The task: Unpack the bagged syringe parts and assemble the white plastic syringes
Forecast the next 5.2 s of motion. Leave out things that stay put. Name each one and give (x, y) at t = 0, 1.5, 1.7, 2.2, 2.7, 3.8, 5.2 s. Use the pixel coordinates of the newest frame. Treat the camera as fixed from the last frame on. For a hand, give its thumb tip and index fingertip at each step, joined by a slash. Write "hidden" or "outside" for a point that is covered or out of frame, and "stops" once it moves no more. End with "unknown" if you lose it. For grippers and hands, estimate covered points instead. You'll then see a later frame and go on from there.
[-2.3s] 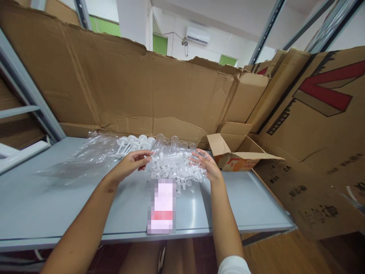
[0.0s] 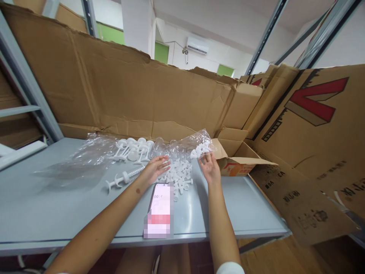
clear plastic bag: (187, 148) (189, 143) (193, 137) (195, 142) (185, 150) (152, 192) (85, 164)
bunch of small white plastic parts: (180, 169) (173, 176) stops
left hand: (167, 161)/(166, 158) (167, 170)/(172, 158) (166, 170)/(172, 159) (164, 158)/(163, 148) (163, 156)/(163, 151) (152, 158)/(150, 155) (86, 146)/(68, 149)
right hand: (214, 156)/(212, 150) (196, 154)/(198, 148) (198, 152)/(200, 146) (205, 154)/(207, 148) (197, 158)/(199, 153) (177, 169)/(178, 170) (183, 163)/(180, 162)

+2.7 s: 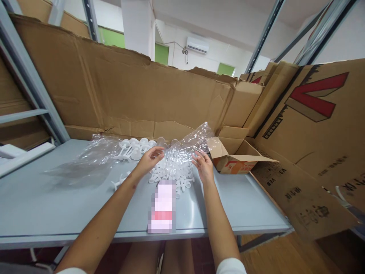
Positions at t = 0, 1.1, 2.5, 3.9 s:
clear plastic bag: (185, 148) (155, 188) (91, 163) (87, 160)
white plastic syringe: (123, 181) (123, 181) (123, 181) (188, 160)
left hand: (164, 155)/(164, 150) (154, 157)/(153, 154) (92, 147)/(74, 150) (177, 165)/(177, 157)
right hand: (197, 156)/(200, 151) (179, 167)/(179, 168) (184, 161)/(181, 161) (186, 163)/(185, 158)

